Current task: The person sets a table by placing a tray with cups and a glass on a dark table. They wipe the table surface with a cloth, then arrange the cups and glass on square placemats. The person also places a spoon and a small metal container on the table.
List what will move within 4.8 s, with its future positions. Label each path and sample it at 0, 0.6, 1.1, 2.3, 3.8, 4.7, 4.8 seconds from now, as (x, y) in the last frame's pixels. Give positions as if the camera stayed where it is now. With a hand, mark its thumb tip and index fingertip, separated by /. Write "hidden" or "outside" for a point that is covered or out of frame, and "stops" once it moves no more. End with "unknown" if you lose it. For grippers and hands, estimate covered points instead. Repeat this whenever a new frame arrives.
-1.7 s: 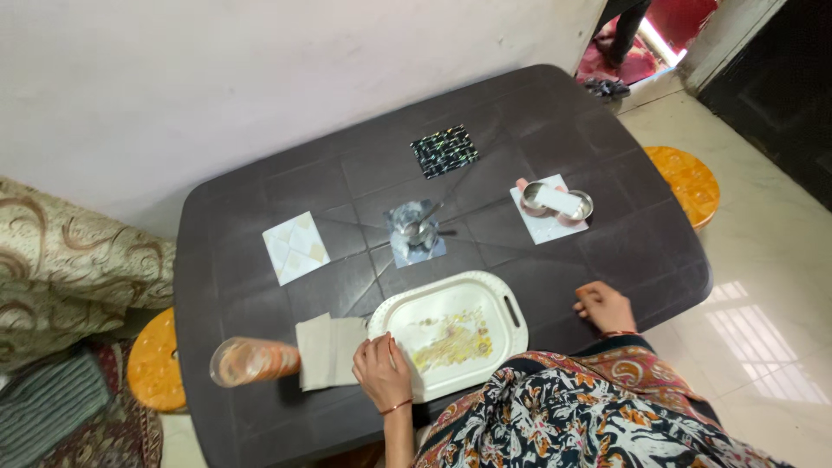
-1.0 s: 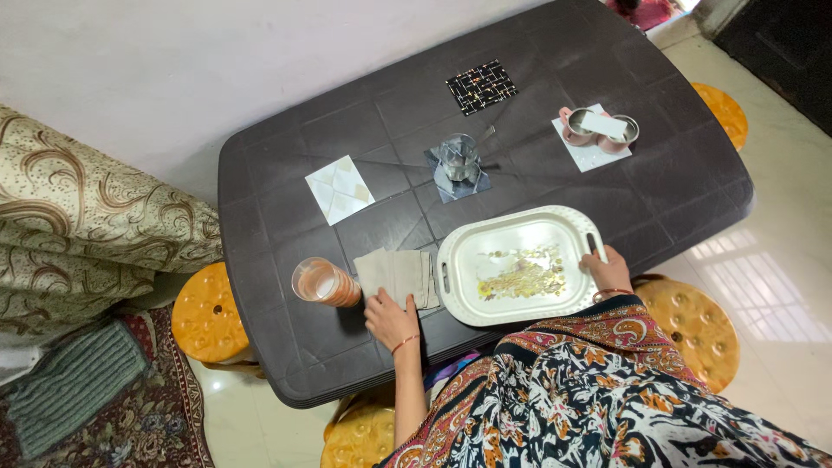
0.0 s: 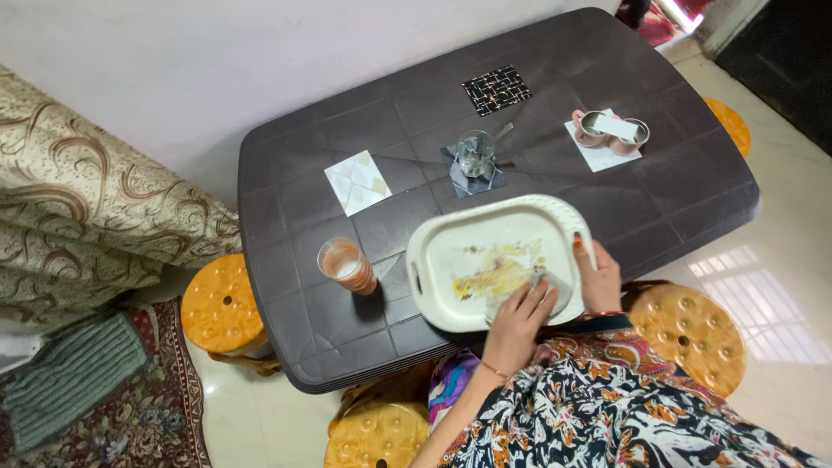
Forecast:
white plastic serving tray: (501, 263) (506, 261) (474, 294) (526, 278) (510, 242) stops
beige wiping cloth: (533, 295) (546, 298) (520, 294) (472, 296) (334, 396) stops
orange-patterned plastic cup: (342, 260) (342, 260) (342, 260) (342, 260) (342, 261) (393, 273) (392, 271)
left hand: (524, 312)/(536, 286) (539, 317)/(551, 297) (519, 290)/(528, 276) (470, 282)/(468, 271) (360, 285)/(336, 267) (395, 295)/(393, 292) (400, 297)/(392, 285)
right hand: (579, 245)/(571, 240) (589, 252)/(580, 252) (557, 266)/(551, 263) (593, 280)/(598, 272) (595, 224)/(599, 222) (511, 255)/(494, 231) (441, 292)/(420, 271)

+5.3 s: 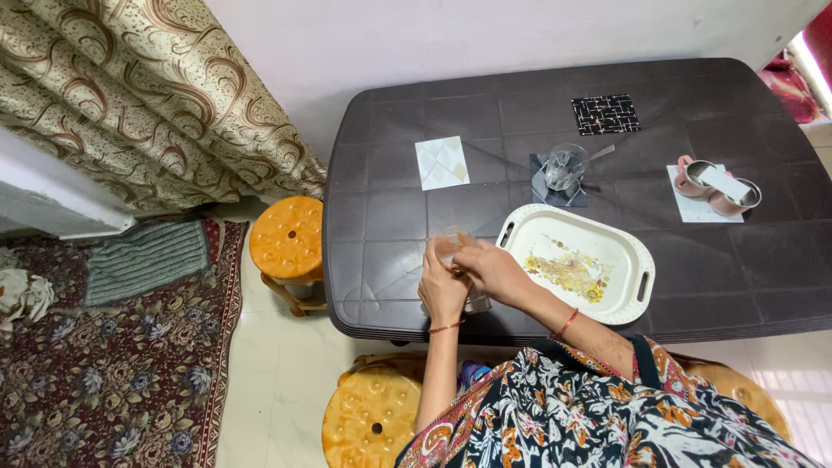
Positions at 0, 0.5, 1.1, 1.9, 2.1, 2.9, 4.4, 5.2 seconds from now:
beige wiping cloth: (473, 300) (455, 275) (462, 316) (613, 309) (647, 364) outside (619, 336) (560, 257)
orange-patterned plastic cup: (451, 250) (512, 182) (522, 313) (566, 328) (580, 342) (657, 439) (594, 328) (624, 270)
left hand: (465, 263)/(430, 234) (463, 242)/(422, 231) (423, 290)/(438, 294) (568, 339)/(561, 283) (581, 362)/(560, 298) outside/(631, 419) (582, 362)/(563, 330) (506, 313)/(506, 296)
right hand: (467, 276)/(460, 266) (548, 190)/(538, 198) (544, 295)/(531, 299) (594, 315)/(581, 321) (577, 333)/(566, 327) (661, 436)/(650, 449) (598, 317)/(590, 306) (617, 265)/(637, 249)

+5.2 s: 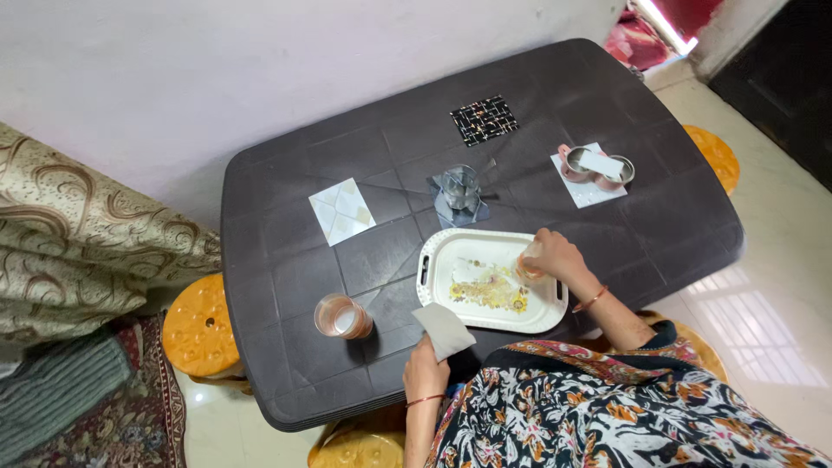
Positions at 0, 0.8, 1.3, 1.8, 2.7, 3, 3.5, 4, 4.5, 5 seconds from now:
beige wiping cloth: (443, 329) (423, 352) (345, 355) (375, 304) (347, 305) (406, 308) (432, 311) (459, 324) (467, 335) (491, 328)
orange-patterned plastic cup: (533, 264) (526, 248) stops
orange-patterned plastic cup: (338, 316) (338, 316) (351, 308) (387, 272) (410, 289) (424, 298) (452, 315) (476, 328) (481, 352) (505, 342)
orange-patterned plastic cup: hidden hidden hidden hidden (356, 303) (309, 307) stops
left hand: (440, 351)/(436, 333) (421, 382)/(399, 350) (372, 370)/(316, 367) (404, 309)/(358, 294) (353, 317)/(330, 299) (411, 326)/(394, 293) (459, 345)/(432, 293) (479, 356)/(447, 301) (491, 376)/(475, 324) (511, 363)/(488, 310)
right hand: (526, 262)/(538, 240) (433, 296)/(421, 279) (367, 315)/(364, 310) (402, 280)/(399, 278) (429, 276)/(421, 283) (432, 286)/(421, 291) (461, 300)/(454, 310) (484, 309)/(477, 316) (499, 342)/(498, 346) (520, 323)/(514, 330)

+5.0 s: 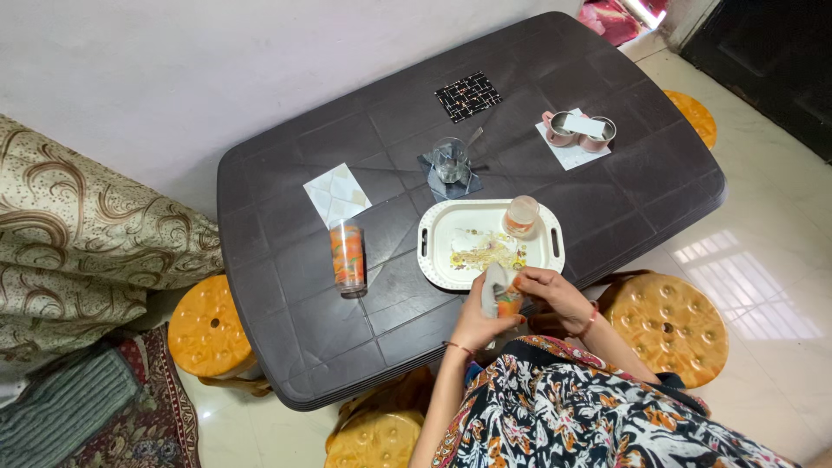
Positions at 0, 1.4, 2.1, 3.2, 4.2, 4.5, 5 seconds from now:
beige wiping cloth: (494, 289) (491, 314) (421, 318) (379, 265) (342, 292) (305, 305) (458, 249)
orange-patterned plastic cup: (508, 299) (535, 256) (527, 257) stops
orange-patterned plastic cup: (347, 252) (347, 252) (347, 252) (354, 225) (384, 216) (395, 220) (444, 241)
left hand: (516, 319)/(490, 272) (503, 319)/(479, 292) (442, 324)/(401, 326) (399, 255)/(360, 239) (331, 290)/(323, 273) (282, 314)/(287, 297) (469, 269)/(454, 216)
right hand: (521, 282)/(516, 289) (540, 265)/(549, 238) (526, 268)/(535, 226) (378, 257)/(387, 256) (422, 218)/(417, 225) (436, 219)/(424, 225) (475, 237)/(464, 235)

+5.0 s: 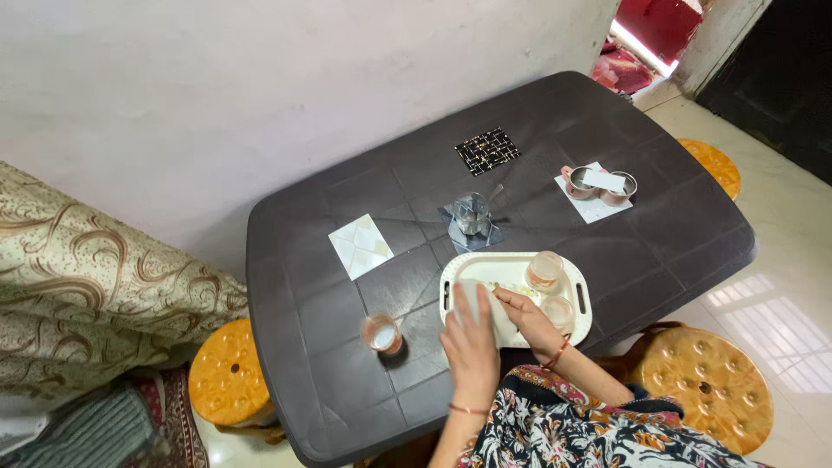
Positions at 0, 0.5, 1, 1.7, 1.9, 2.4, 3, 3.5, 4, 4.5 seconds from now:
beige wiping cloth: (478, 309) (487, 319) (474, 345) (346, 364) (339, 357) stops
orange-patterned plastic cup: (471, 311) (510, 330) (492, 341) (478, 281) (468, 276) stops
orange-patterned plastic cup: (383, 337) (383, 337) (383, 337) (383, 337) (383, 337) (404, 326) (464, 336) (505, 292) (501, 281) (501, 281)
orange-patterned plastic cup: (381, 333) (381, 333) (381, 333) (381, 333) (381, 333) (384, 323) (399, 332) (420, 327) (477, 324) (482, 310)
left hand: (492, 336)/(477, 283) (526, 355)/(480, 304) (511, 375)/(449, 326) (368, 383)/(316, 363) (371, 360)/(334, 329) (380, 338)/(380, 333) (386, 337)/(384, 333) (396, 338)/(403, 325) (454, 329)/(467, 322) (446, 327)/(447, 323)
right hand: (497, 301)/(486, 298) (520, 311)/(508, 315) (486, 349)/(471, 333) (470, 285)/(482, 260) (459, 283)/(470, 251) (418, 345)/(415, 294) (460, 357)/(459, 312) (503, 301)/(504, 274) (492, 333)/(477, 293) (476, 320)/(484, 287)

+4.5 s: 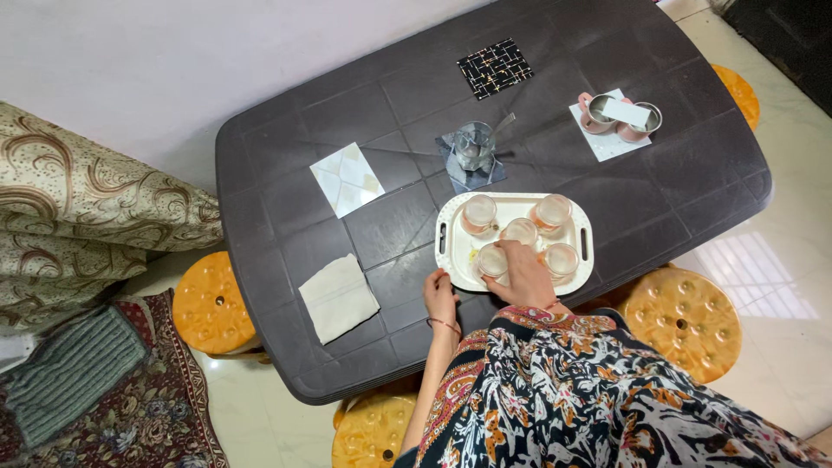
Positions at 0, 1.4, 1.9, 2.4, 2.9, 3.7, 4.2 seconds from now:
white plastic serving tray: (514, 243) (445, 251) (394, 248) (400, 246) (402, 251) (396, 250) (392, 238)
orange-patterned plastic cup: (550, 216) (468, 214) (406, 207) (414, 206) (413, 212) (412, 210) (412, 198)
orange-patterned plastic cup: (559, 263) (487, 257) (433, 244) (438, 247) (438, 253) (438, 250) (433, 239)
orange-patterned plastic cup: (478, 216) (405, 236) (351, 244) (354, 237) (361, 241) (360, 239) (359, 225)
orange-patterned plastic cup: (517, 237) (443, 246) (389, 243) (394, 241) (395, 247) (396, 245) (394, 232)
orange-patterned plastic cup: (491, 264) (427, 280) (381, 281) (379, 279) (378, 285) (378, 282) (372, 269)
left hand: (447, 275)/(448, 271) (392, 296)/(391, 296) (335, 307)/(346, 310) (321, 201)/(322, 198) (347, 215)/(329, 177) (328, 194)/(307, 175) (316, 309)/(296, 291)
right hand: (486, 277)/(498, 242) (487, 284)/(483, 288) (440, 267)/(437, 270) (437, 271)/(432, 271) (437, 275)/(432, 274) (434, 268)/(430, 274) (438, 275)/(434, 285)

